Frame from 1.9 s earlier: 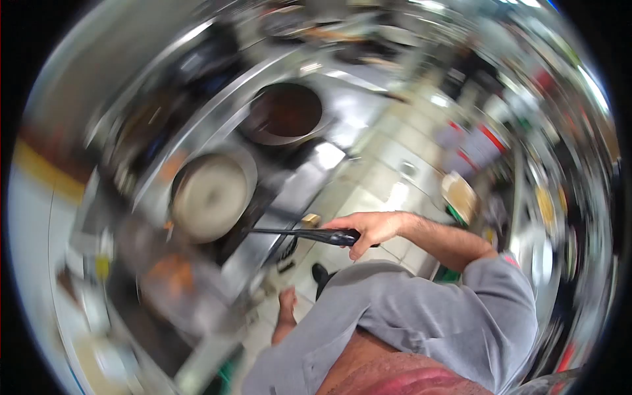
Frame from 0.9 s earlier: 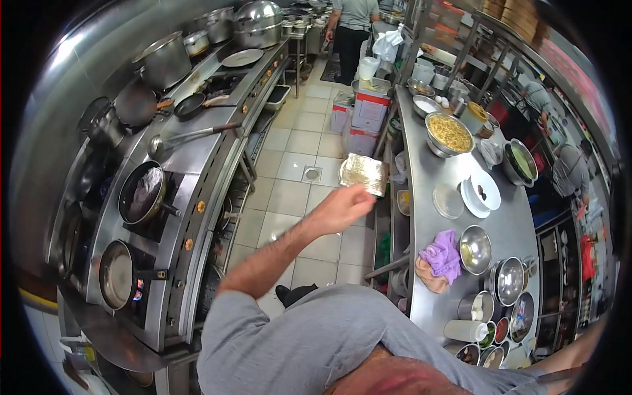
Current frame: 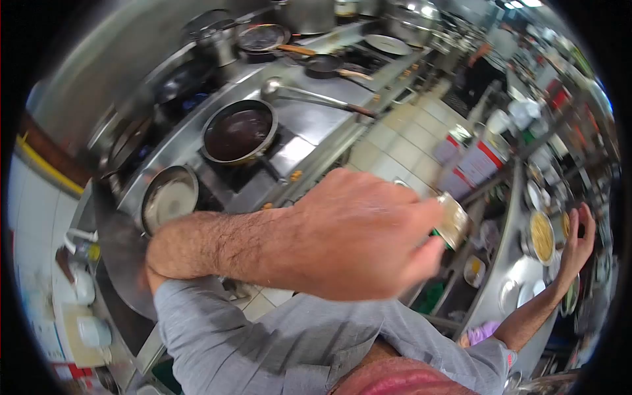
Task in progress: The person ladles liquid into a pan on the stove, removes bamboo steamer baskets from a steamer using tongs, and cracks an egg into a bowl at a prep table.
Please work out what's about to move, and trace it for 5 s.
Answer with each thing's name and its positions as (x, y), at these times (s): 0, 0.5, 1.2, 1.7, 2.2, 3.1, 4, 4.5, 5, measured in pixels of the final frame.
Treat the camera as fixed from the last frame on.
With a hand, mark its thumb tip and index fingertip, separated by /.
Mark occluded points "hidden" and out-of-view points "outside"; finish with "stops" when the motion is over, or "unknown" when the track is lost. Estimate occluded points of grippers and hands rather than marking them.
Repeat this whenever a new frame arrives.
black wire skimmer with wooden handle: (209, 25) (209, 25) (209, 25) outside (146, 105) (139, 210) (140, 188) (137, 212) (141, 181)
left hand: (422, 246)/(402, 235) (197, 186)/(197, 180) (224, 214)/(221, 222) (218, 221)/(223, 229) (211, 242)/(215, 247) (280, 334)/(288, 337) (272, 318)/(277, 321) (264, 313)/(269, 315) (269, 314)/(273, 317)
right hand: (577, 213)/(583, 205) (360, 74)/(355, 75) (236, 17)/(229, 25) (249, 16)/(246, 19) (256, 135)/(243, 119) (226, 220)/(217, 209) (230, 211)/(219, 196) (241, 229)/(228, 215) (237, 199)/(224, 182)

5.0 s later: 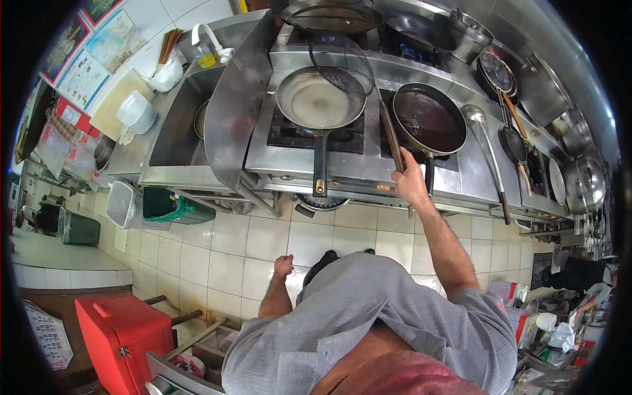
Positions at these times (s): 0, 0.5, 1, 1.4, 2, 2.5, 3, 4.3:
black wire skimmer with wooden handle: (342, 65) (318, 85) (330, 63) (331, 70) (318, 74) (392, 97) (533, 98) hidden
left hand: (292, 254)/(292, 258) (291, 255)/(290, 259) (291, 251)/(290, 255) (291, 254)/(289, 258) (294, 250)/(292, 253) (301, 242)/(298, 245) (334, 246)/(329, 250) (439, 173)/(442, 178)
right hand: (398, 174)/(402, 149) (380, 204)/(381, 178) (390, 196)/(393, 168) (380, 178)/(384, 155) (387, 210)/(388, 182) (457, 261)/(450, 237) (537, 220)/(533, 205) (496, 170)/(494, 167)

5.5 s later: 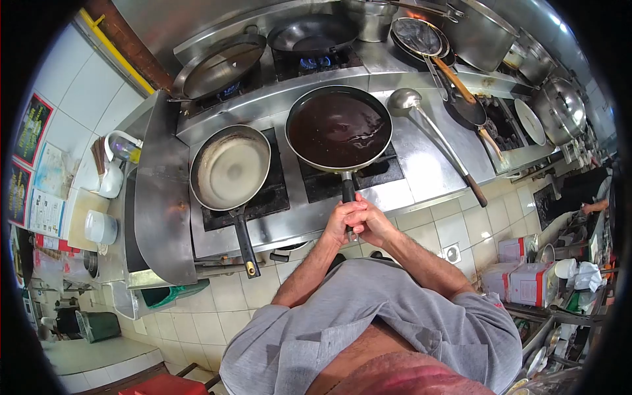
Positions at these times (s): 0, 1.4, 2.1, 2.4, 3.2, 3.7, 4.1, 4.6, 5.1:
large yellow-sided frying pan: (339, 128) (293, 28) stops
left hand: (362, 204)/(359, 202) (338, 34)/(343, 38) (335, 33)/(339, 35) (334, 31)/(338, 33) (336, 27)/(337, 30) (334, 25)/(335, 28) (331, 24)/(334, 26) (338, 23)/(333, 25) (336, 23)/(330, 23)
right hand: (348, 218)/(346, 202) (338, 42)/(345, 42) (337, 38)/(341, 38) (340, 35)/(341, 36) (339, 31)/(338, 33) (339, 27)/(336, 32) (339, 25)/(333, 31) (381, 36)/(362, 44) (455, 85)/(439, 81)

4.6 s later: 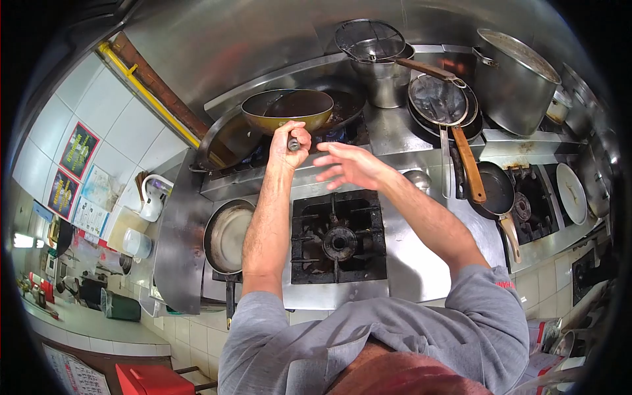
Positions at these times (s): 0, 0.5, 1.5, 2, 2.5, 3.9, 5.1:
large yellow-sided frying pan: (287, 110) (287, 106) (277, 101) (279, 92) (280, 85) (337, 266) (379, 267)
left hand: (300, 122)/(293, 126) (299, 121)/(290, 124) (294, 125)/(289, 127) (298, 132)/(295, 136) (303, 144)/(301, 145) (333, 316)/(333, 317) (448, 342)/(445, 348)
right hand: (333, 144)/(319, 151) (435, 199)/(420, 187) (418, 247)/(412, 237) (418, 254)/(414, 243) (419, 259)/(417, 247) outside unknown

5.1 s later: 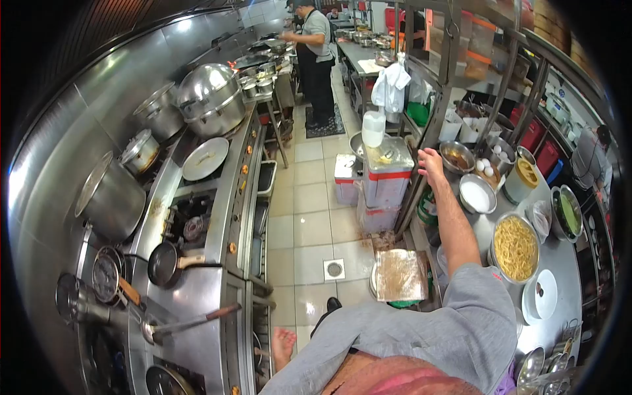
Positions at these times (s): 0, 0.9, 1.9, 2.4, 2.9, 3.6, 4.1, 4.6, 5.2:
long metal tongs: hidden (424, 121) (301, 75) (313, 62) (306, 54) (254, 37) (222, 48) (207, 58) (203, 61)
domed steel steamer lid: (208, 91) (208, 91) (208, 91) (208, 91) (210, 89) (185, 87) (179, 87) stops
left hand: (273, 328)/(282, 329) (301, 206)/(299, 208) (287, 93)/(287, 82) (235, 68)/(232, 65) (200, 61)/(196, 62) (168, 65)/(165, 67) (164, 68)/(160, 70) stops
right hand: (420, 150)/(424, 149) (420, 126)/(422, 128) (305, 65)/(304, 66) (318, 52)/(313, 58) (311, 45)/(305, 49) (270, 19)/(260, 23) (220, 39)/(219, 43) (201, 54)/(203, 58) (199, 55)/(197, 60)

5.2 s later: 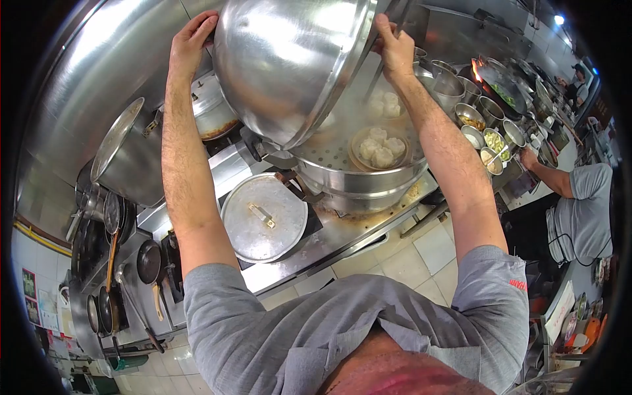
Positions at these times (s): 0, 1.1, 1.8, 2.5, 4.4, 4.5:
long metal tongs: (387, 41) (573, 143) hidden hidden hidden hidden
domed steel steamer lid: (291, 64) (310, 48) (386, 152) hidden (332, 160) (332, 160)
bamboo steamer basket of dumplings: (385, 107) (449, 117) outside outside hidden hidden
left hand: (212, 18)/(216, 13) (242, 6)/(244, 1) (423, 73)/(408, 43) outside unknown

